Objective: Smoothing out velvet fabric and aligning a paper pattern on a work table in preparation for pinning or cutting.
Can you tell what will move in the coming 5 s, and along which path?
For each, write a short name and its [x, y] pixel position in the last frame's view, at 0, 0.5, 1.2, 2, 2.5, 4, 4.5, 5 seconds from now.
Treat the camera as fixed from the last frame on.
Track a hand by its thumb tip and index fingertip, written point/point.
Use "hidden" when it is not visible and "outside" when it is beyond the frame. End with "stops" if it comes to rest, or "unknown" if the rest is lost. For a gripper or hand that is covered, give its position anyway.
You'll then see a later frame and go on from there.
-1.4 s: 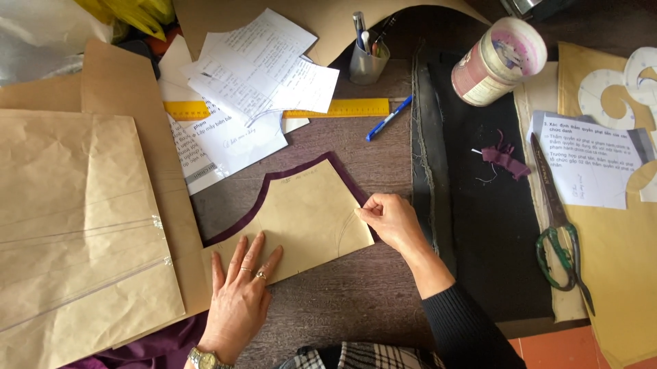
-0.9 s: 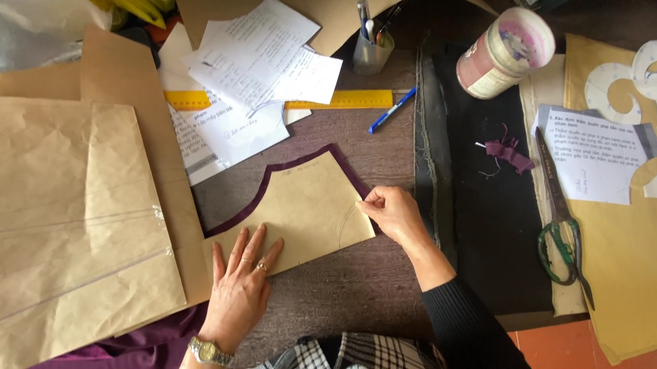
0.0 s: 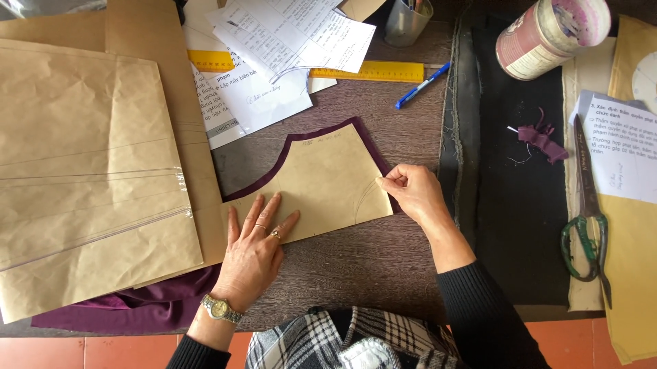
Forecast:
left hand: [275, 246]/[297, 213] [261, 224]/[244, 194] [255, 204]/[239, 200] [253, 201]/[241, 203] [257, 203]/[243, 203] [257, 201]/[242, 204] [258, 201]/[244, 204] [262, 197]/[248, 200]
right hand: [378, 181]/[387, 188] [377, 183]/[385, 186] [379, 183]/[386, 186] [379, 183]/[385, 186] [378, 184]/[385, 186] [405, 175]/[399, 172] stops

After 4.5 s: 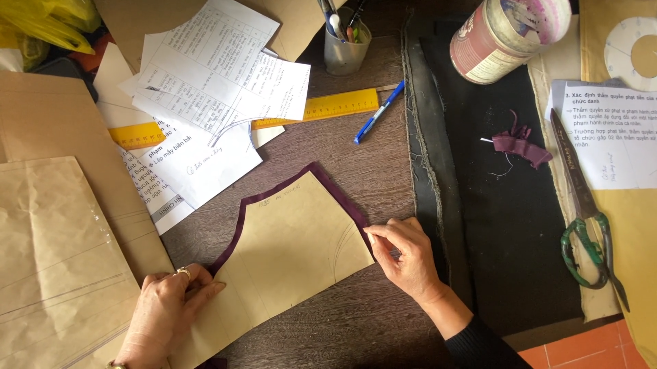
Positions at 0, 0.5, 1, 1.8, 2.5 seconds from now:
tan paper bodice pattern piece: [279, 258] [276, 259] [284, 259] [292, 282] [273, 331]
yellow ruler: [279, 122] [279, 122] [279, 122] [287, 120] [380, 100]
left hand: [219, 287]/[204, 294] [221, 284]/[205, 292] [217, 289]/[207, 298] [233, 304]/[229, 287] [211, 282]/[186, 243]
right hand: [372, 236]/[364, 234] [373, 236]/[365, 235] [379, 227]/[372, 225] [342, 115]/[321, 106] [505, 101]/[474, 70]

